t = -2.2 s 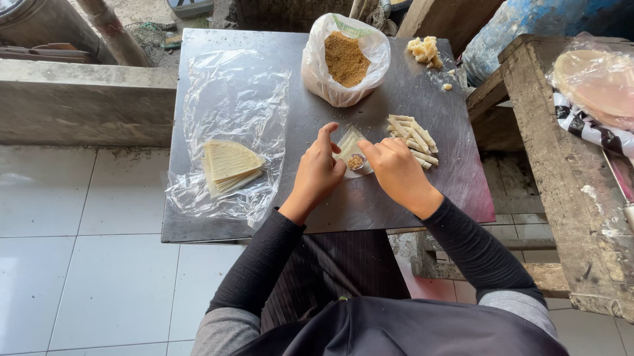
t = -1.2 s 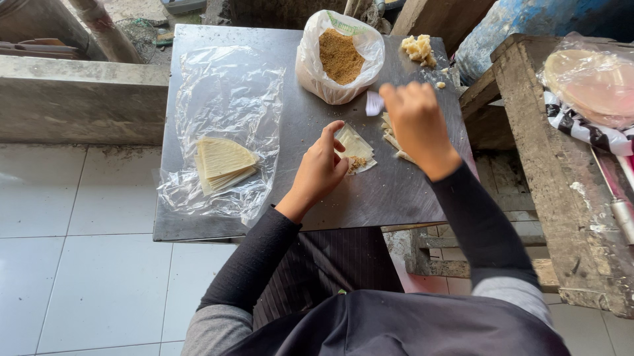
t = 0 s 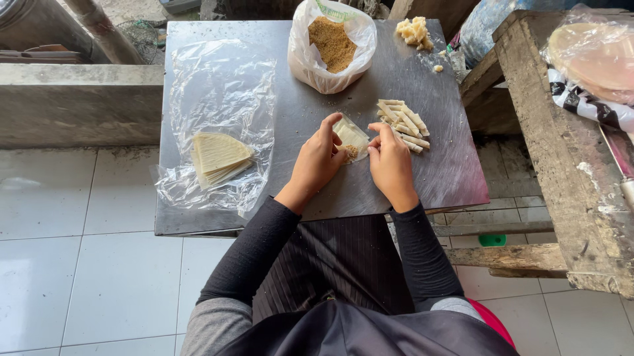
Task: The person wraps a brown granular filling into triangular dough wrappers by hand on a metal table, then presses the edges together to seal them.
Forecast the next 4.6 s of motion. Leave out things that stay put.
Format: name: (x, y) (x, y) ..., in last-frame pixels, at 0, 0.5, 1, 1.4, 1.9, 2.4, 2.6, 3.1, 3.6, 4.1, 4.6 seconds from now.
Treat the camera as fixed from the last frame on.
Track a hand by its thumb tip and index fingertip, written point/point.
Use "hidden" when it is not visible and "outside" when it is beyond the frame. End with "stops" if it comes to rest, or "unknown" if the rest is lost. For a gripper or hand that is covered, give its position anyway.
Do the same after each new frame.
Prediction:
left hand: (344, 153)/(338, 114) (344, 152)/(338, 114) (344, 153)/(337, 115) (343, 153)/(337, 115) (343, 153)/(337, 114) (344, 152)/(336, 114) (339, 149)/(335, 115) (332, 169)/(348, 126) (338, 152)/(335, 114) (343, 159)/(345, 122) (349, 152)/(339, 118)
right hand: (371, 146)/(372, 127) (370, 148)/(374, 125) (369, 144)/(375, 119) (379, 151)/(375, 130) (366, 142)/(358, 127) (351, 149)/(350, 127) (352, 153)/(350, 127) (358, 159)/(350, 127) (352, 169)/(358, 115) (348, 157)/(352, 118) (345, 149)/(344, 117)

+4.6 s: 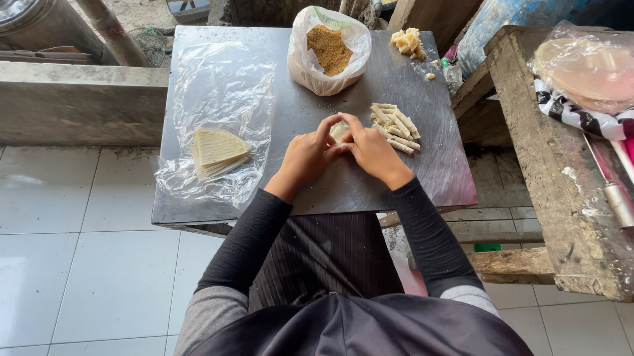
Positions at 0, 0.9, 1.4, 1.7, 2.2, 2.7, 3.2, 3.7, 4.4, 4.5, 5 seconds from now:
left hand: (346, 148)/(337, 115) (343, 146)/(333, 114) (337, 147)/(338, 121) (338, 140)/(326, 118) (335, 141)/(336, 119) (342, 138)/(326, 118) (337, 143)/(338, 116) (333, 139)/(332, 111) (336, 142)/(326, 114) stops
right hand: (342, 145)/(342, 115) (339, 147)/(346, 123) (345, 151)/(347, 127) (344, 143)/(350, 124) (345, 139)/(349, 121) (343, 138)/(347, 116) (345, 140)/(348, 110) (343, 139)/(343, 106) (345, 139)/(348, 107) (346, 145)/(345, 111) (345, 141)/(346, 113)

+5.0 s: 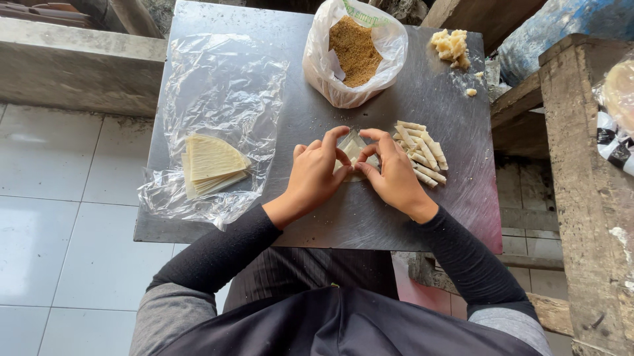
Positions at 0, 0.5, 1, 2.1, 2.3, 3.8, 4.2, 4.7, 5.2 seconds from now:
left hand: (349, 167)/(345, 129) (355, 167)/(345, 132) (348, 169)/(347, 131) (353, 170)/(347, 132) (353, 169)/(347, 133) (349, 153)/(337, 114) (352, 152)/(344, 117) (346, 152)/(341, 118) (348, 149)/(339, 114)
right hand: (360, 166)/(364, 133) (361, 167)/(368, 134) (379, 166)/(357, 160) (360, 175)/(359, 156) (359, 173)/(359, 153) (361, 151)/(368, 127) (362, 156)/(362, 135) (357, 162)/(362, 132) (357, 156)/(364, 131)

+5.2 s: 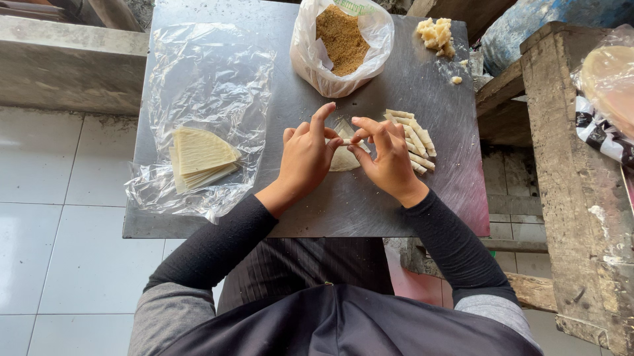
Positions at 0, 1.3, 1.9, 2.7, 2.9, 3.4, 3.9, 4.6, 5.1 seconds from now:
small plastic spoon: (325, 59) (325, 59) (325, 59) (325, 59) (331, 51) (346, 31) (347, 34) (348, 38) (375, 90)
left hand: (339, 140)/(330, 104) (334, 161)/(325, 118) (333, 161)/(324, 116) (335, 161)/(323, 117) (335, 161)/(322, 117) (336, 160)/(324, 115) (334, 160)/(324, 115) (335, 156)/(326, 118) (331, 151)/(320, 116)
right hand: (349, 146)/(356, 120) (383, 139)/(357, 131) (371, 142)/(348, 135) (351, 50)/(353, 16) (330, 52)/(327, 17) (357, 31)/outside (344, 29)/(328, 8) (351, 32)/outside (386, 93)/(400, 61)

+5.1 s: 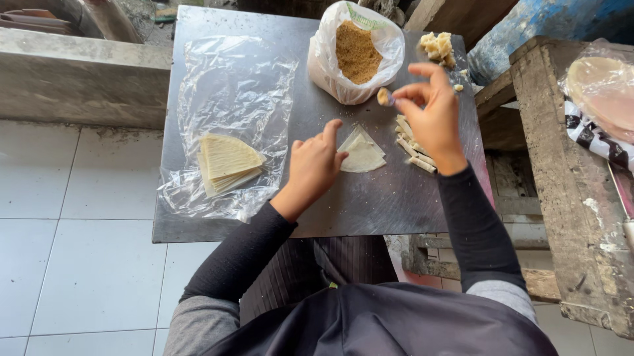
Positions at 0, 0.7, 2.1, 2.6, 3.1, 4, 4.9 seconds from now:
small plastic spoon: (386, 97) (355, 157) (350, 67) stops
triangular dough wrapper: (361, 154) (361, 154) (365, 155) (371, 156) (364, 157) (370, 166) (378, 195)
left hand: (345, 154)/(336, 121) (335, 163)/(335, 129) (351, 160)/(360, 129) (354, 161)/(359, 135) (354, 173)/(360, 137) (357, 183)/(362, 141) (359, 194)/(358, 169)
right hand: (397, 100)/(410, 70) (365, 155)/(354, 137) (386, 151)/(393, 127) (378, 160)/(386, 138) (364, 156)/(370, 134) (363, 172)/(371, 143) (366, 195)/(369, 163)

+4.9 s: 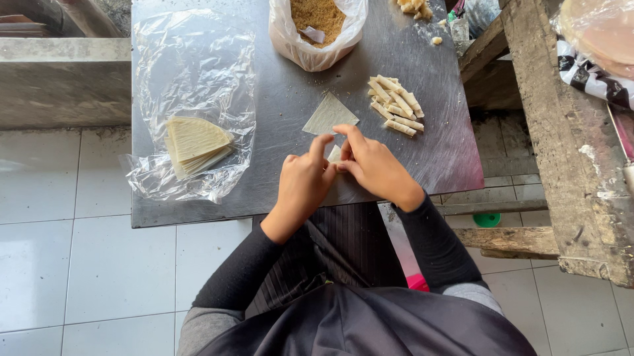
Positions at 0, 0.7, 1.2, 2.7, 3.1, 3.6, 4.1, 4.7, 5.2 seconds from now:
small plastic spoon: (313, 35) (313, 35) (313, 35) (313, 35) (313, 35) (313, 35) (313, 35) (307, 30) (304, 17)
triangular dough wrapper: (336, 156) (338, 158) (339, 156) (337, 157) (343, 150) (357, 118) hidden hidden hidden
left hand: (334, 164)/(329, 138) (338, 171)/(335, 150) (342, 165)/(326, 142) (334, 156)/(321, 132) (330, 134)/(309, 104) (303, 127)/(288, 103) (312, 126)/(302, 98) (311, 112)/(300, 85) (308, 113)/(298, 82)
right hand: (339, 163)/(338, 130) (346, 167)/(345, 136) (341, 163)/(346, 127) (343, 154)/(358, 121) (343, 131)/(362, 102) (365, 121)/(362, 102) (387, 91)/(396, 65) (316, 25)/(310, 5) outside

